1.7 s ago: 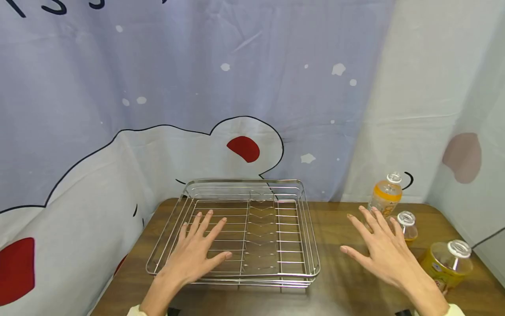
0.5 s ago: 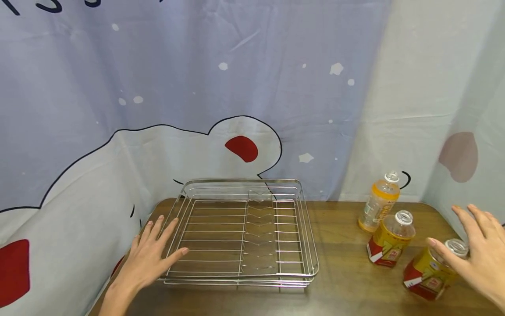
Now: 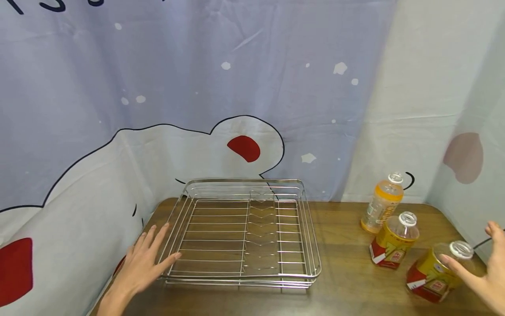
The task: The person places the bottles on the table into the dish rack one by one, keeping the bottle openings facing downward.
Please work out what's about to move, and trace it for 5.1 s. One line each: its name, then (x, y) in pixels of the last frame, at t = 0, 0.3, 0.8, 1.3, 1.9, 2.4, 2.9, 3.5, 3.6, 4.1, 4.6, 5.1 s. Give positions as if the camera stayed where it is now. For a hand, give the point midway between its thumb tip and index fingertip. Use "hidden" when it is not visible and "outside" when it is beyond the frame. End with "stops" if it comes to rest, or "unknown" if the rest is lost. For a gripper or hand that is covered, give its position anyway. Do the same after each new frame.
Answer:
plastic bottle with yellow and red label: (436, 272) (436, 272) (436, 272) (434, 268) (431, 263) (443, 257) (440, 246) (417, 238) (410, 236) (365, 223) (339, 215) (321, 209)
right hand: (461, 233) (459, 243) (431, 262) (427, 271) (422, 269) (443, 265) (440, 260) (420, 249) (413, 245) (379, 233) (351, 222) (328, 216)

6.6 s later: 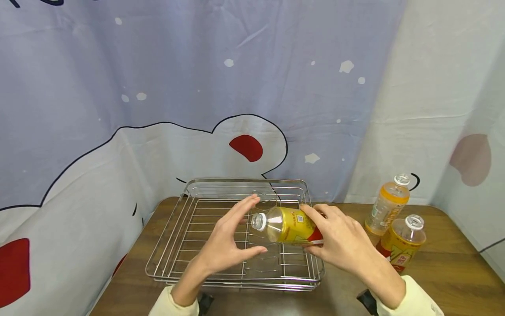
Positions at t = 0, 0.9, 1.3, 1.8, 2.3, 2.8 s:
plastic bottle with yellow and red label: (293, 226) (294, 231) (294, 228) (297, 226) (298, 228) (315, 211)
left hand: (261, 222) (278, 232) (273, 229) (272, 227) (272, 227) (245, 221)
right hand: (299, 226) (298, 228) (310, 225) (329, 224) (326, 224) (343, 208)

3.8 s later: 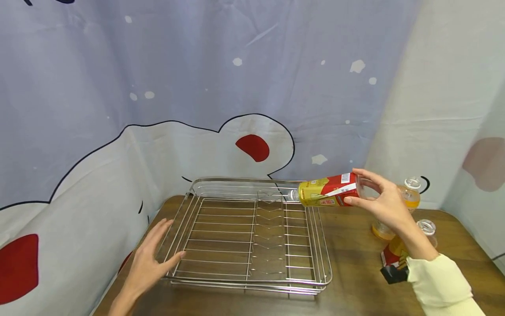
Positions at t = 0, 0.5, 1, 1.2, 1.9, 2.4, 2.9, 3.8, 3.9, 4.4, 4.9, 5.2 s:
plastic bottle with yellow and red label: (327, 190) (318, 194) (310, 196) (307, 197) stops
plastic bottle with yellow and red label: (404, 248) (404, 248) (404, 248) (404, 248) (404, 248) (404, 248) (404, 248) (404, 248) (404, 248) (418, 249) stops
right hand: (344, 184) (327, 185) (316, 187) (314, 189) (315, 191) (350, 184) (427, 184) (419, 241) (415, 243) (398, 251) stops

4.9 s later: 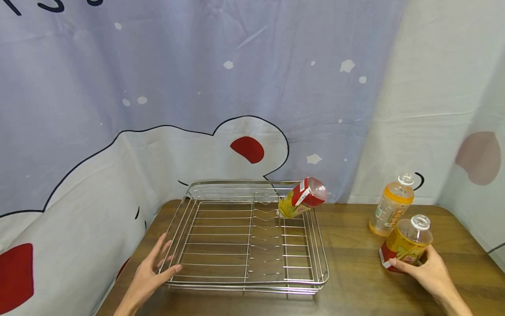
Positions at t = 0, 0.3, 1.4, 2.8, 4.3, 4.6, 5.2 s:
plastic bottle with yellow and red label: (406, 244) (407, 243) (413, 229) (383, 216) (331, 207) (320, 211) (302, 221)
right hand: (395, 248) (397, 248) (400, 235) (368, 209) (329, 202) (322, 204) (309, 212)

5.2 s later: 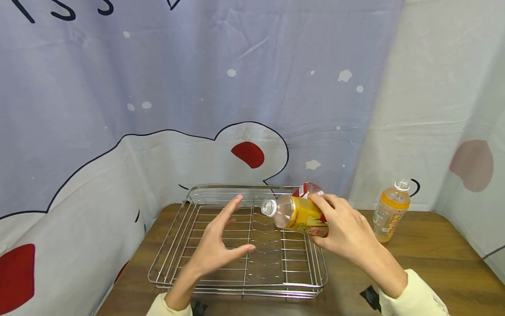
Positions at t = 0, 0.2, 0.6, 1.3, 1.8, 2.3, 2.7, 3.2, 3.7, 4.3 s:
plastic bottle with yellow and red label: (302, 216) (299, 220) (293, 225) (292, 231) (293, 232) (296, 230) (296, 232) (306, 225) (329, 215) (338, 213)
left hand: (247, 220) (253, 218) (265, 222) (273, 230) (272, 229) (270, 229) (270, 230) (258, 226) (212, 225) (176, 238)
right hand: (308, 215) (304, 218) (298, 222) (294, 227) (298, 229) (324, 223) (323, 226) (332, 219) (356, 209) (358, 206)

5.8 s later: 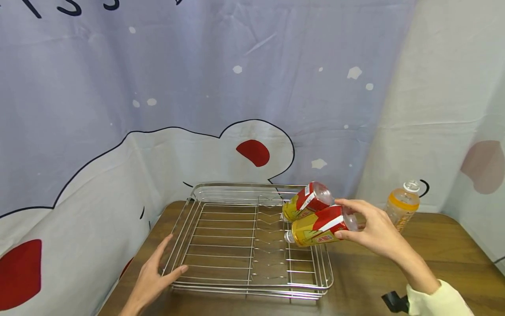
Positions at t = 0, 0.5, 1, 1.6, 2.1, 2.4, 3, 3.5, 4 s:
plastic bottle with yellow and red label: (321, 226) (314, 230) stops
right hand: (331, 216) (317, 219) (317, 221) (338, 221) (409, 185) (421, 195) (406, 218) (390, 224) (389, 222)

